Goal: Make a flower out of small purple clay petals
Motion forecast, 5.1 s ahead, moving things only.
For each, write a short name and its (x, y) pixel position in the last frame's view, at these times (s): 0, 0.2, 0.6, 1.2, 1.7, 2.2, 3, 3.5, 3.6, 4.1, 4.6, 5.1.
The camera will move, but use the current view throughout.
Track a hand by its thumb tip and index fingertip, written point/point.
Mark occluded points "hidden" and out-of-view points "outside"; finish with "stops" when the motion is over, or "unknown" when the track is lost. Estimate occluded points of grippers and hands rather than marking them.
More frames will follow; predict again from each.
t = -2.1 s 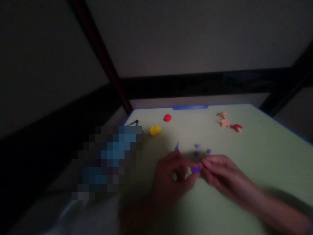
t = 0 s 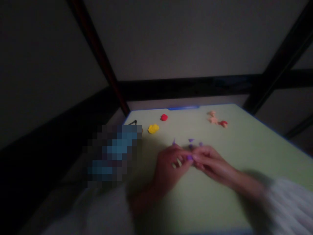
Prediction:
flattened purple clay petal: (190, 158) (190, 157) (191, 157) (192, 161) (191, 158) (190, 160) (190, 164) (192, 168) (190, 167) (189, 165) (190, 167) (189, 164)
left hand: (190, 160)/(193, 159) (191, 159)/(194, 158) (192, 159)/(194, 158) (193, 163)/(197, 161) (193, 162)/(195, 156) (192, 162)/(195, 160) (196, 168)/(199, 163) (197, 173)/(200, 171) (195, 170)/(199, 168) (191, 168)/(196, 165) (194, 169)/(197, 167) (195, 166)/(196, 164)
right hand: (193, 158)/(195, 164) (192, 156)/(196, 163) (197, 157)/(198, 166) (194, 164)/(196, 166) (196, 161)/(197, 162) (195, 162)/(194, 161) (194, 169)/(196, 162) (195, 172)/(197, 167) (195, 170)/(195, 167) (194, 169)/(192, 164) (196, 169)/(196, 164) (195, 165)/(193, 162)

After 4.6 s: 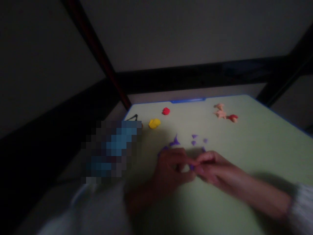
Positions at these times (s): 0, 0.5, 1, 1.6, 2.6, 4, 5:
flattened purple clay petal: (192, 168) (191, 165) (191, 164) (193, 171) (195, 157) (198, 162) (196, 159)
left hand: (197, 170)/(200, 168) (198, 167)/(199, 165) (198, 168)/(200, 162) (198, 173)/(201, 175) (194, 162)/(196, 159) (198, 163)/(197, 166) (196, 159)/(194, 168)
right hand: (199, 172)/(199, 165) (198, 168)/(196, 164) (197, 167)/(194, 164) (195, 174)/(198, 168) (197, 159)/(198, 163) (202, 163)/(208, 172) (201, 163)/(197, 164)

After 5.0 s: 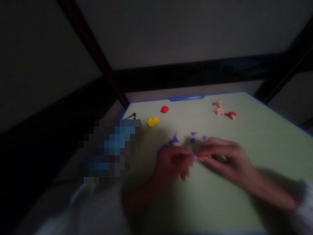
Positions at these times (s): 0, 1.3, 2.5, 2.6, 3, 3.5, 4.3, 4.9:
left hand: (196, 156)/(193, 166) (194, 157)/(193, 162) (197, 161)/(198, 154) (196, 160)/(198, 155) (194, 160)/(197, 157) (196, 162)/(198, 159) (193, 163)/(198, 159) (194, 160)/(194, 160)
right hand: (200, 160)/(197, 161) (195, 159)/(202, 168) (204, 159)/(198, 159) (204, 160)/(199, 161) (201, 160)/(196, 157) (201, 161)/(197, 159) (202, 160)/(199, 161) (200, 160)/(195, 160)

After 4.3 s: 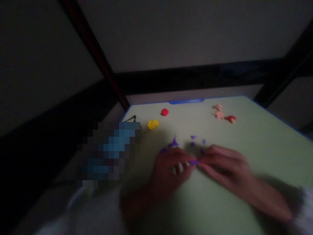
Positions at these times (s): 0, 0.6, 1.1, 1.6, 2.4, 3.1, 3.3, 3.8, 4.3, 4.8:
flattened purple clay petal: (194, 163) (192, 162) (194, 160) (196, 162) (196, 164) (199, 167) stops
left hand: (193, 168)/(197, 164) (194, 164)/(194, 165) (193, 164)/(195, 161) (196, 165)/(197, 165) (198, 168)/(197, 164) (201, 171)/(197, 173) (204, 178)/(199, 176) (202, 177)/(199, 176) (201, 173)/(198, 174) (202, 172)/(199, 173)
right hand: (201, 165)/(199, 165) (199, 165)/(195, 165) (201, 163)/(195, 165) (201, 166)/(195, 165) (205, 167)/(200, 169) (204, 172)/(198, 170) (203, 172)/(196, 172) (202, 170)/(199, 173) (202, 170)/(198, 171) (201, 170)/(199, 173)

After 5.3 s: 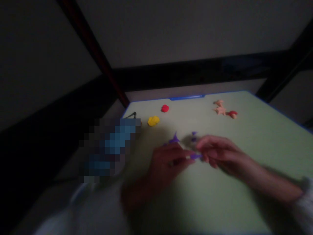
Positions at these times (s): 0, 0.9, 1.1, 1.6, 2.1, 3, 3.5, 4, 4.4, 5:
left hand: (195, 161)/(195, 158) (196, 159)/(199, 156) (194, 158)/(195, 156) (194, 159)/(196, 157) (194, 159)/(195, 157) (197, 161)/(197, 159) (195, 161)/(195, 160) (193, 164)/(194, 163) (190, 161)/(193, 160) (185, 152)/(189, 151)
right hand: (208, 156)/(199, 150) (195, 157)/(193, 162) (199, 155)/(199, 159) (197, 159)/(199, 161) (197, 158)/(196, 158) (203, 162)/(199, 163) (202, 161)/(200, 163) (213, 140)/(210, 143) (203, 148)/(207, 148) (203, 147)/(197, 147)

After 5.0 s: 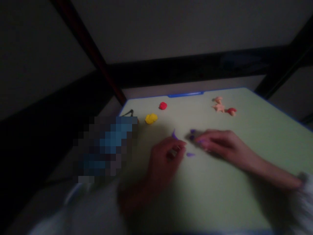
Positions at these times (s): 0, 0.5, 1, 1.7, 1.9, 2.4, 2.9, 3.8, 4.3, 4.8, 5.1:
small purple clay piece: (202, 142) (206, 139) (203, 133) (203, 135) (205, 139) (197, 155) hidden hidden (191, 157) (188, 158) (192, 161)
left hand: (184, 150)/(187, 149) (192, 156)/(194, 157) (192, 155)/(193, 156) (192, 157)/(193, 156) (192, 156)/(194, 156) (199, 154)/(206, 161) (189, 155)/(185, 157) (197, 164)/(190, 161) (199, 163)/(198, 153) (192, 149)/(193, 153) (200, 167)/(194, 156)
right hand: (202, 144)/(196, 145) (203, 138)/(212, 152) (205, 133)/(202, 135) (206, 135)/(201, 137) (202, 146)/(206, 143) (196, 163)/(191, 159) (211, 126)/(210, 124) (205, 130)/(203, 132) (206, 131)/(203, 133) (204, 132)/(201, 136) (203, 133)/(200, 137)

